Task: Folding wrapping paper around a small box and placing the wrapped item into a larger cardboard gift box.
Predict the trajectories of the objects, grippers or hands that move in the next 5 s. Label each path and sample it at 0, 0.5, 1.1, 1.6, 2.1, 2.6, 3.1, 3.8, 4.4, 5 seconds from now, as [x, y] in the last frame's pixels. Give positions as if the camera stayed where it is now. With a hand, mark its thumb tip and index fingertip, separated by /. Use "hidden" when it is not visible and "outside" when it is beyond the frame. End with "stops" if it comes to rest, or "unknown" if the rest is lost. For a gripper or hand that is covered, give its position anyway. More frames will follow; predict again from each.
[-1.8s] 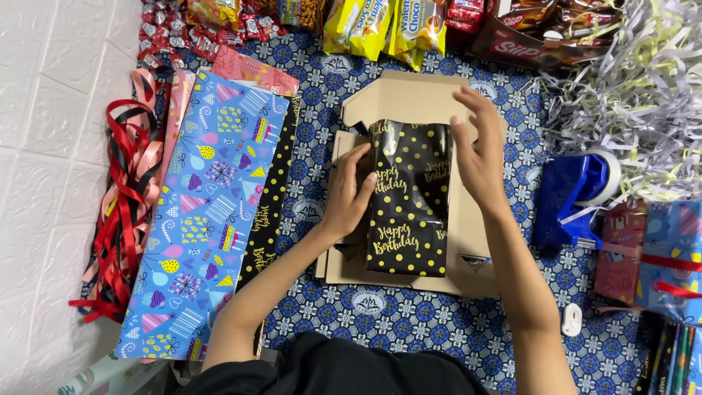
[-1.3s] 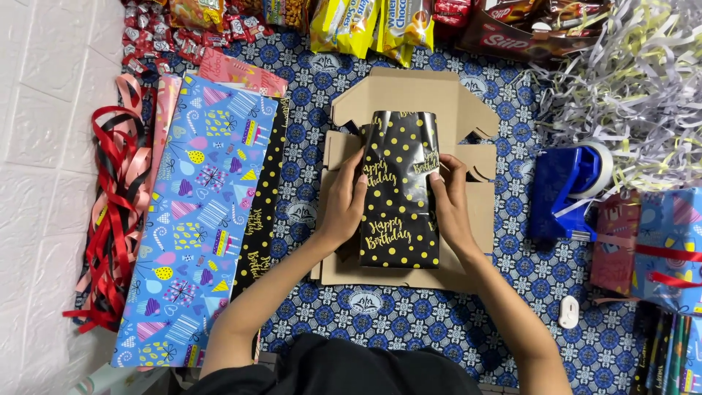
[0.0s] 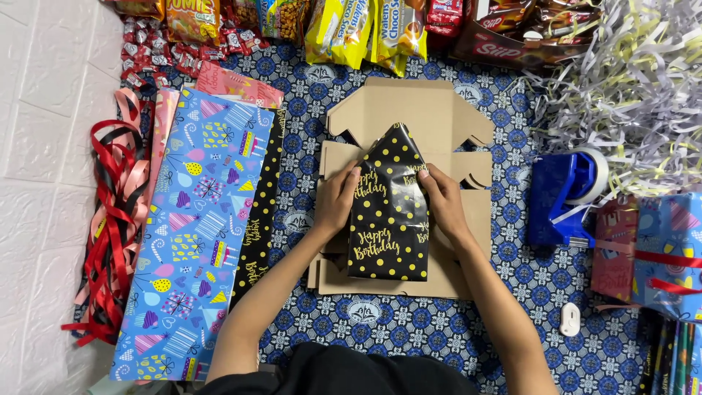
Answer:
small box wrapped in black polka-dot birthday paper: [389, 215] [393, 227] [394, 232] stops
left hand: [361, 171]/[362, 164] [358, 172]/[368, 173] [373, 188]/[378, 177] [370, 185]/[375, 189] [363, 184]/[371, 187] [364, 177]/[372, 176] [368, 178]/[375, 175] [363, 180]/[374, 176] [367, 176]/[371, 162] [364, 176]/[372, 187]
right hand: [421, 174]/[410, 175] [430, 183]/[430, 204] [432, 185]/[429, 208] [432, 187]/[427, 208] [431, 190]/[428, 208] [426, 186]/[426, 204] [421, 182]/[419, 205] [425, 182]/[424, 207] [422, 177]/[414, 196] [424, 180]/[413, 194]

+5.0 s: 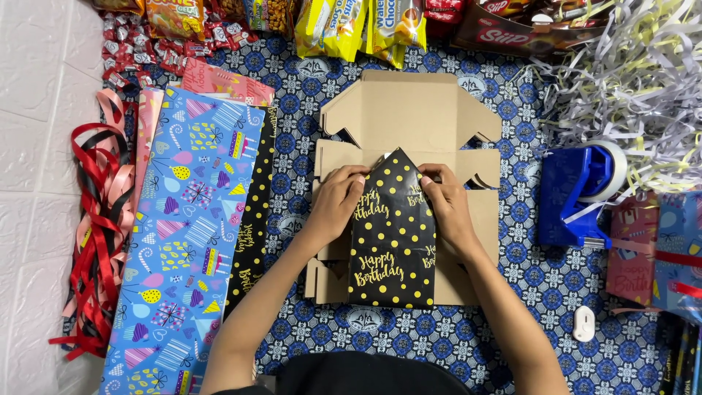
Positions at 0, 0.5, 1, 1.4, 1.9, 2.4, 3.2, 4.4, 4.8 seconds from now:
left hand: [360, 179]/[369, 190] [359, 178]/[374, 174] [359, 180]/[365, 201] [356, 181]/[372, 180] [355, 178]/[373, 180] [356, 179]/[375, 181] [353, 168]/[372, 168] [381, 166]/[388, 163] [385, 168]/[389, 165]
right hand: [424, 182]/[413, 197] [427, 180]/[412, 178] [428, 181]/[413, 181] [427, 183]/[412, 192] [424, 182]/[408, 190] [425, 181]/[408, 178] [431, 178]/[412, 177] [404, 170]/[399, 165] [401, 174]/[397, 168]

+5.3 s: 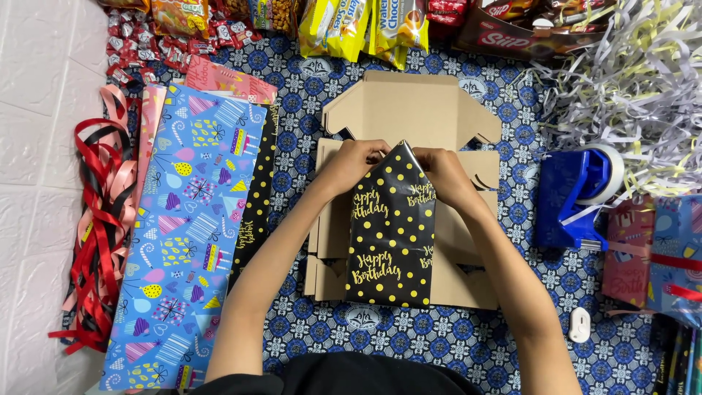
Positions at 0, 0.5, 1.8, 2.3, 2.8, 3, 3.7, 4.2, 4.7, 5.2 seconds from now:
left hand: [388, 167]/[392, 162] [388, 168]/[392, 163] [383, 160]/[391, 150] [385, 161]/[391, 158] [386, 170]/[391, 162] [382, 172]/[389, 162] [390, 164]/[394, 159] [365, 143]/[373, 137] [360, 184]/[368, 186] [356, 178]/[371, 178]
right hand: [402, 173]/[396, 167] [403, 177]/[396, 169] [408, 155]/[402, 160] [403, 161]/[406, 166] [404, 166]/[409, 168] [409, 164]/[405, 171] [405, 177]/[402, 167] [421, 167]/[410, 157] [426, 191]/[416, 195] [423, 190]/[401, 196]

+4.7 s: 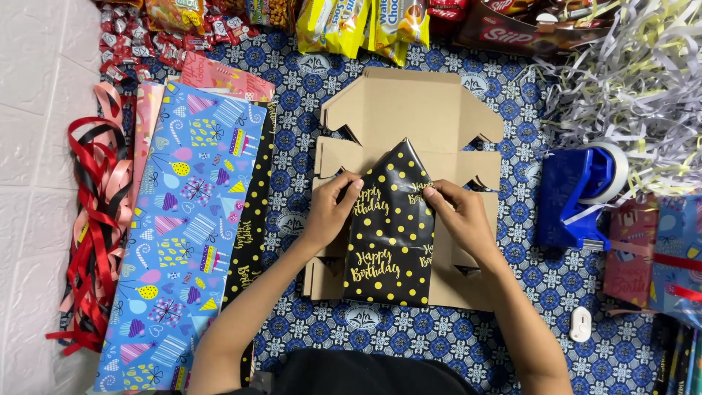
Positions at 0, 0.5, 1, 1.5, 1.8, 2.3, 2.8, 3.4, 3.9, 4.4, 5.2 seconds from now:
left hand: [360, 183]/[368, 185] [356, 178]/[371, 178] [358, 180]/[368, 172] [355, 182]/[368, 176] [358, 184]/[368, 175] [362, 178]/[378, 174] [362, 179]/[373, 173] [362, 179]/[372, 173] [364, 178]/[378, 167] [363, 178]/[377, 168] [356, 184]/[377, 160]
right hand: [427, 191]/[417, 195] [424, 190]/[402, 196] [422, 188]/[399, 202] [425, 186]/[400, 198] [427, 188]/[402, 199] [425, 186]/[412, 208] [430, 184]/[412, 176] [431, 187]/[412, 183] [426, 186]/[414, 202] [426, 188]/[414, 206] [423, 187]/[414, 178]

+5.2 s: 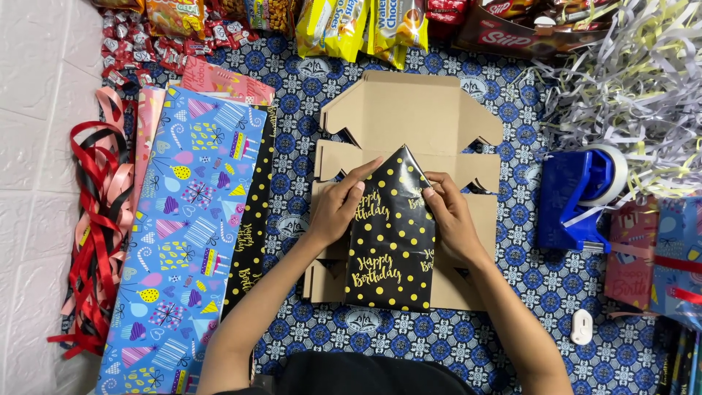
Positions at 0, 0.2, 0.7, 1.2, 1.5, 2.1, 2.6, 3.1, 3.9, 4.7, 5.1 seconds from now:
small box wrapped in black polka-dot birthday paper: [391, 240] [391, 240] [390, 242] [391, 247] [391, 247] [391, 249] [392, 250] [395, 253] [395, 254] [399, 244] [418, 238]
left hand: [355, 187]/[375, 163] [358, 186]/[379, 163] [359, 188]/[381, 182] [360, 186]/[381, 184] [363, 184]/[383, 184] [361, 184]/[380, 192] [362, 185]/[375, 188] [375, 211]/[382, 196] [376, 207]/[377, 196] [383, 216]/[392, 192] [379, 289]/[411, 242]
right hand: [422, 191]/[412, 181] [427, 192]/[422, 173] [429, 191]/[414, 185] [427, 189]/[406, 185] [429, 190]/[409, 189] [429, 190]/[412, 195] [426, 190]/[418, 206] [449, 181]/[409, 195] [416, 202]/[405, 197] [437, 208]/[420, 185] [444, 277]/[435, 234]

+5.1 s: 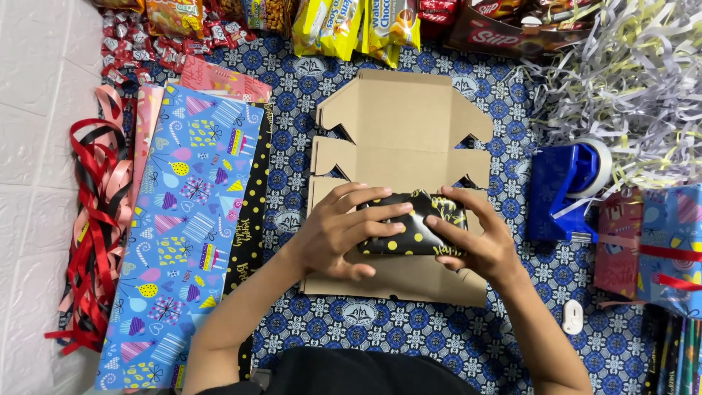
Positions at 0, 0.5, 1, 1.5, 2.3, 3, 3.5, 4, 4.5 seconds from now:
small box wrapped in black polka-dot birthday paper: [410, 225] [416, 240] [412, 244] stops
left hand: [374, 273]/[404, 229] [412, 222]/[405, 214] [407, 222]/[402, 220] [406, 219]/[399, 224] [408, 220]/[402, 217] [407, 218]/[398, 220] [407, 217]/[398, 219] [405, 219]/[402, 217] [394, 207]/[403, 208]
right hand: [437, 263]/[428, 222] [441, 278]/[427, 241] [422, 227]/[428, 220] [422, 218]/[419, 220] [424, 219]/[420, 218] [423, 217]/[420, 216] [422, 219]/[415, 206] [424, 222]/[415, 216] [429, 217]/[410, 211]

